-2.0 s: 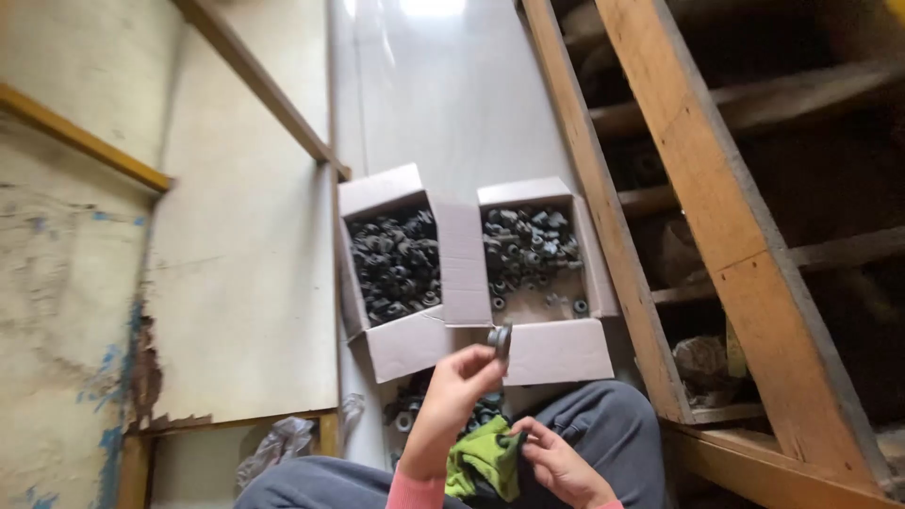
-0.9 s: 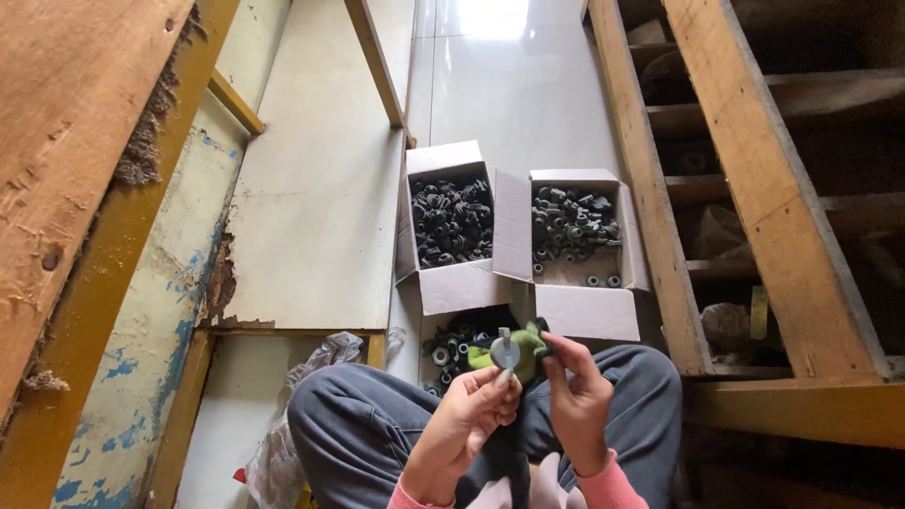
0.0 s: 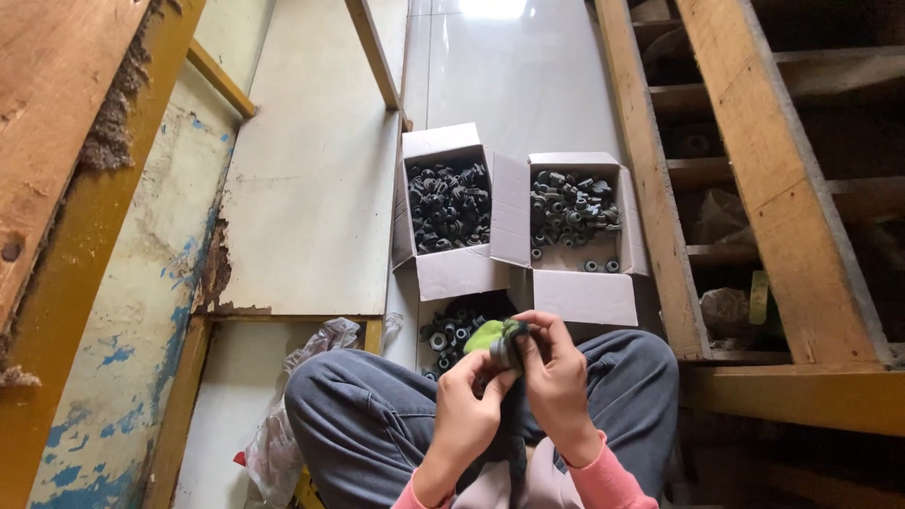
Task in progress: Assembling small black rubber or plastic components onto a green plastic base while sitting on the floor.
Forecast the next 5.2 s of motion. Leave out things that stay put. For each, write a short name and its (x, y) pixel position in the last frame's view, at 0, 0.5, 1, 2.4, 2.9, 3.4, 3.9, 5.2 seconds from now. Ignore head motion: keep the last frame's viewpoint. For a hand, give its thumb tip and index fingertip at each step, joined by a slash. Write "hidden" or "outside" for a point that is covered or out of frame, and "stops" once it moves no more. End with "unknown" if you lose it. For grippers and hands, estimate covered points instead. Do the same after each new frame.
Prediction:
small gray flanged part: (502, 353) (497, 354) (499, 357) (470, 345) (473, 340) (479, 343) (486, 346) (500, 373)
green and black cloth: (498, 339) (500, 343) (505, 343) (499, 356) (498, 367) (520, 359) (505, 364) (516, 379)
left hand: (510, 373)/(511, 371) (497, 379)/(496, 376) (500, 366)/(498, 349) (459, 347)/(470, 339) (483, 358)/(482, 338) (483, 358)/(481, 357) (476, 355)/(478, 339) (490, 376)/(494, 357)
right hand: (524, 336)/(518, 322) (511, 347)/(515, 326) (521, 357)/(526, 341) (499, 383)/(477, 374) (495, 358)/(491, 344) (552, 342)/(554, 329) (507, 369)/(513, 342) (510, 399)/(529, 385)

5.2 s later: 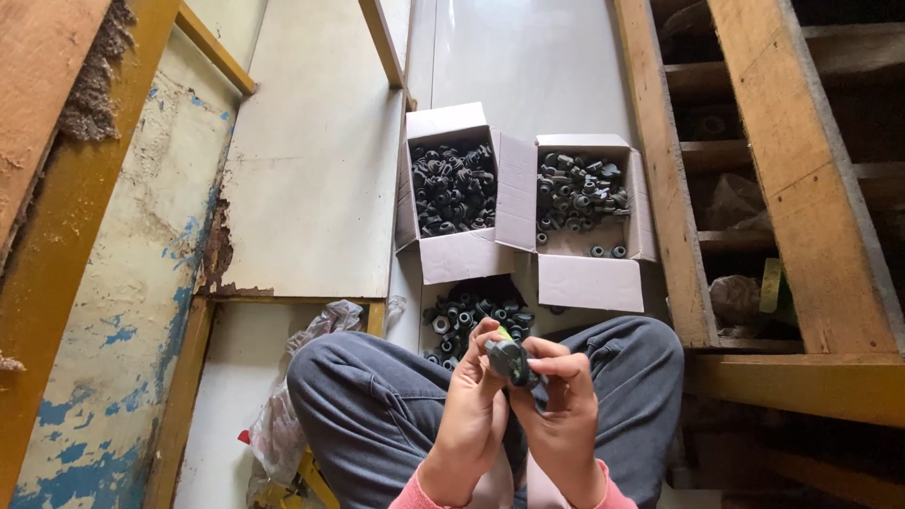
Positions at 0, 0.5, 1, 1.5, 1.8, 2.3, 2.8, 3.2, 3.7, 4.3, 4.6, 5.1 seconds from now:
small gray flanged part: (503, 358) (496, 370) (501, 377) (499, 362) (491, 380) (483, 380) (480, 415) (488, 421) (503, 375) (500, 378) stops
green and black cloth: (520, 365) (522, 369) (511, 380) (537, 383) (538, 364) (502, 402) (513, 359) (499, 378) (495, 358) (508, 362) (497, 356) (493, 357)
left hand: (494, 361)/(498, 341) (488, 378)/(495, 353) (480, 363)/(497, 358) (477, 362)/(491, 352) (487, 367)/(483, 367) (452, 376)/(474, 370) (478, 392)/(473, 403) (464, 402)/(480, 414) (483, 374)/(480, 334) (485, 381)/(478, 378) (485, 368)/(484, 371) (488, 364)/(484, 370)
right hand: (514, 385)/(534, 371) (533, 402)/(551, 407) (528, 386)/(525, 386) (591, 370)/(608, 360) (574, 376)/(575, 368) (538, 383)/(521, 380) (531, 379)/(514, 379) (533, 391)/(518, 379) (524, 383)/(524, 366) (542, 368)/(530, 360) (516, 378)/(500, 378) (517, 385)/(500, 382)

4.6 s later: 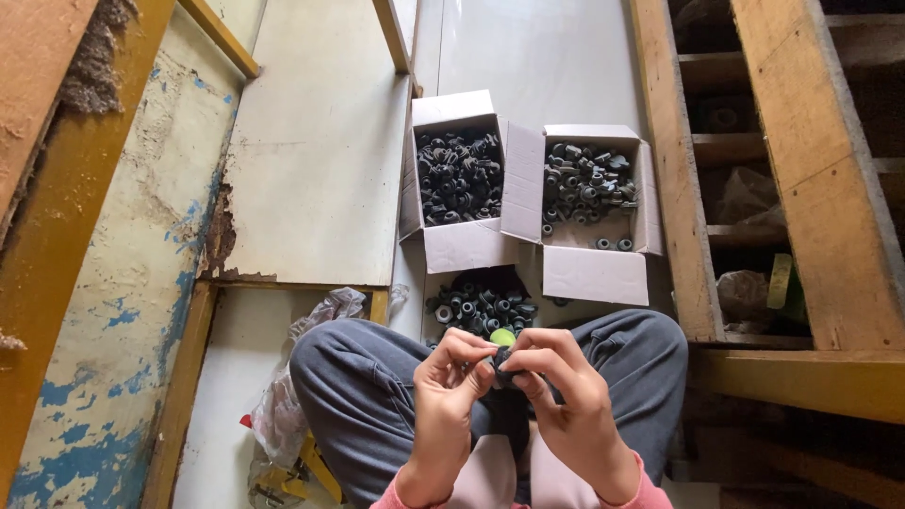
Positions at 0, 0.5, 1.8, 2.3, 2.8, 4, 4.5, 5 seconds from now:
small gray flanged part: (502, 366) (502, 368) (479, 337) (479, 348) (490, 363) (484, 353) (490, 368) (495, 378)
green and black cloth: (505, 346) (500, 347) (502, 368) (510, 324) (493, 342) (497, 364) (500, 352) (506, 375)
left hand: (492, 359)/(490, 361) (495, 355)/(490, 360) (463, 335)/(469, 335) (471, 348)/(474, 350) (475, 351)/(483, 358) (472, 350)/(476, 351) (478, 347)/(477, 365) (493, 346)/(491, 363)
right hand: (524, 368)/(507, 368) (525, 376)/(507, 373) (541, 340)/(536, 335) (497, 355)/(488, 346) (538, 353)/(526, 354) (509, 356)/(508, 354) (521, 365)/(517, 366) (500, 402)/(520, 369)

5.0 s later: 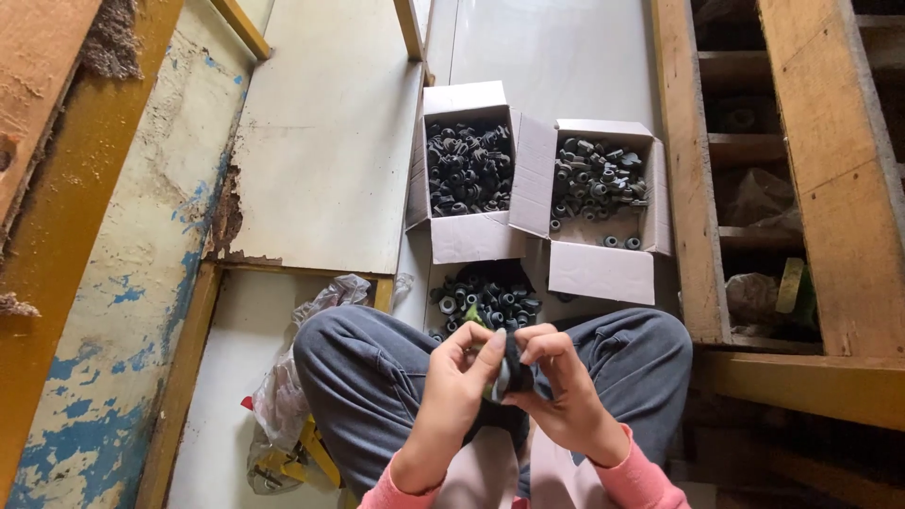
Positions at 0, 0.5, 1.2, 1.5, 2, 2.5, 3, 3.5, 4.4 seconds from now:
small gray flanged part: (503, 370) (529, 373) (531, 380) (527, 380) (527, 370) (516, 365) (514, 370) (514, 373) (521, 392)
green and black cloth: (515, 368) (518, 353) (518, 346) (528, 347) (540, 376) (531, 368) (530, 362) (523, 354) (519, 352)
left hand: (503, 339)/(499, 356) (527, 400)/(525, 358) (531, 394)/(528, 367) (525, 390)/(524, 364) (523, 387)/(522, 342) (507, 379)/(513, 339) (505, 382)/(511, 351) (504, 379)/(515, 358) (511, 413)/(528, 365)
right hand: (507, 395)/(529, 363) (535, 393)/(556, 360) (545, 393)/(551, 381) (554, 388)/(549, 385) (560, 349)/(551, 349) (535, 380)/(541, 353) (522, 390)/(536, 357) (517, 396)/(534, 363) (538, 397)/(544, 385)

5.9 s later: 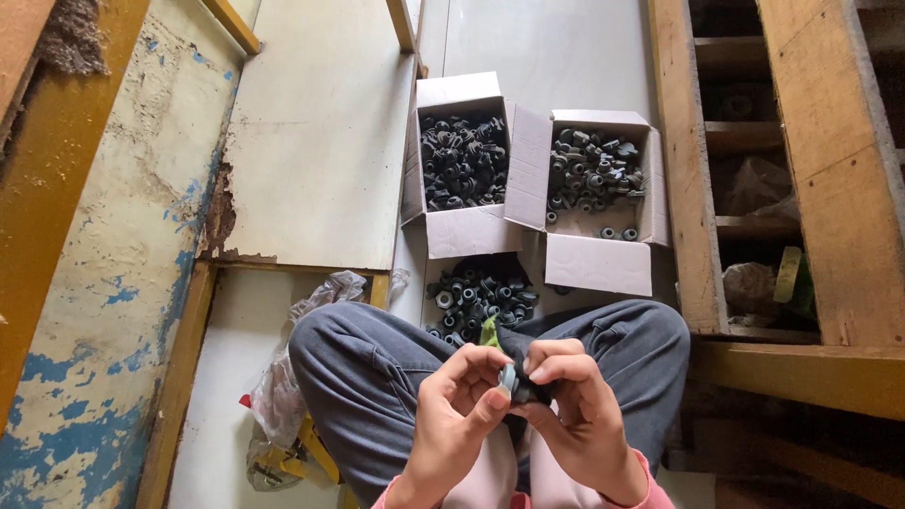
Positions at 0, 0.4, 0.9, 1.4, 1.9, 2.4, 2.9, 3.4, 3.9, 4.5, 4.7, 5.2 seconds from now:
small gray flanged part: (509, 380) (507, 385) (491, 385) (488, 378) (495, 380) (495, 374) stops
green and black cloth: (509, 351) (518, 359) (533, 346) (530, 328) (535, 344) (507, 341) (514, 337) (518, 354) (515, 351) (518, 360) (517, 361) (506, 350)
left hand: (502, 396)/(507, 367) (494, 400)/(507, 369) (490, 412)/(488, 361) (470, 409)/(491, 356) (486, 392)/(508, 356) (488, 383)/(507, 351) (493, 390)/(512, 351) (483, 399)/(499, 338) (482, 402)/(502, 342) (482, 390)/(506, 346) (483, 366)/(497, 350) (486, 390)/(497, 354)
right hand: (520, 404)/(539, 381) (539, 394)/(550, 371) (578, 344)/(577, 319) (638, 314)/(602, 314) (543, 382)/(519, 381) (539, 373)/(512, 374) (545, 362)/(526, 364) (542, 362)/(530, 362) (539, 363)/(529, 362) (507, 381)/(505, 346) (509, 383)/(503, 351) (516, 390)/(518, 366)

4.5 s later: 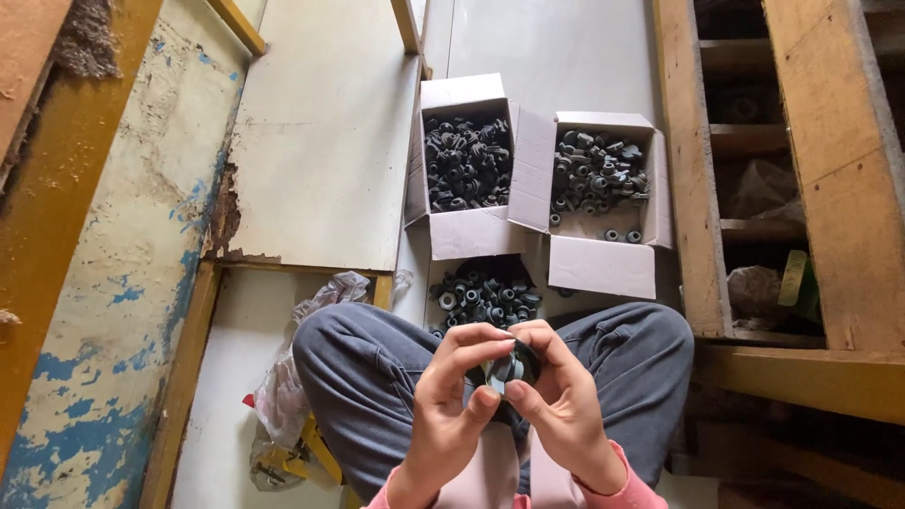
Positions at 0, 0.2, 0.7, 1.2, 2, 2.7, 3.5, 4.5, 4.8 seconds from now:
small gray flanged part: (503, 372) (506, 377) (503, 375) (502, 374) (516, 387) (514, 387) (508, 377) (505, 382) (507, 390)
left hand: (488, 392)/(512, 348) (488, 368)/(502, 352) (491, 392)/(502, 356) (486, 382)/(505, 355) (499, 397)/(522, 360) (504, 397)/(516, 378) (497, 378)/(503, 376) (508, 370)/(505, 387) (519, 366)/(498, 398)
right hand: (512, 383)/(510, 348) (514, 385)/(508, 353) (521, 391)/(522, 368) (503, 394)/(521, 368) (533, 413)/(535, 379) (517, 409)/(534, 375) (507, 392)/(524, 375) (520, 401)/(511, 398) (508, 412)/(506, 411)

